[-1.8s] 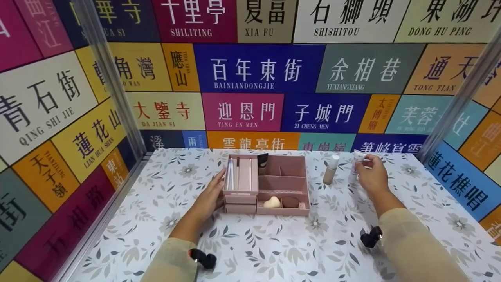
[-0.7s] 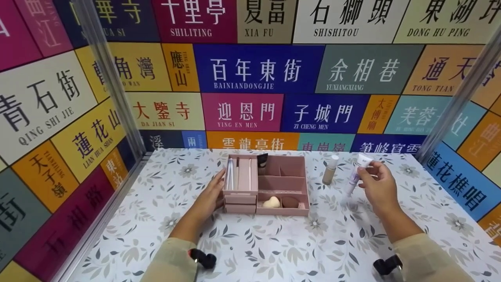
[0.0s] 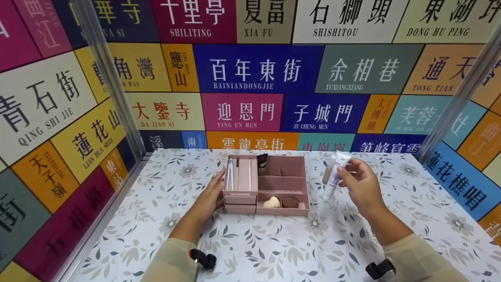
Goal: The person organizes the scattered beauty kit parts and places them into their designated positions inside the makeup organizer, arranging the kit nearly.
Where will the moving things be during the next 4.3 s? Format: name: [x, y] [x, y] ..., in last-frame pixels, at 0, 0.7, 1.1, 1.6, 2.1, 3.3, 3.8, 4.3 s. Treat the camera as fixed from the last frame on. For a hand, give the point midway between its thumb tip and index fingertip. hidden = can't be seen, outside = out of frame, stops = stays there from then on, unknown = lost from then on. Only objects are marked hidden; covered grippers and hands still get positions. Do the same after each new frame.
white and lavender cosmetic tube: [335, 175] [307, 167] [292, 160] [283, 156] [275, 164] stops
right hand: [345, 160] [317, 156] [303, 151] [292, 148] [282, 158] [319, 164] [336, 165] [344, 165]

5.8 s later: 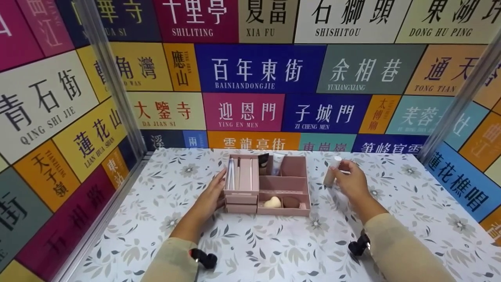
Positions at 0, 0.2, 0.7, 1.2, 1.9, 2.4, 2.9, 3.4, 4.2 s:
beige foundation bottle with white cap: [331, 172] [332, 170] [332, 172] [325, 176] [314, 177] [304, 160] [299, 160] [297, 164] [293, 167]
right hand: [338, 160] [340, 159] [340, 160] [332, 163] [321, 165] [311, 150] [306, 144] [303, 149] [298, 158]

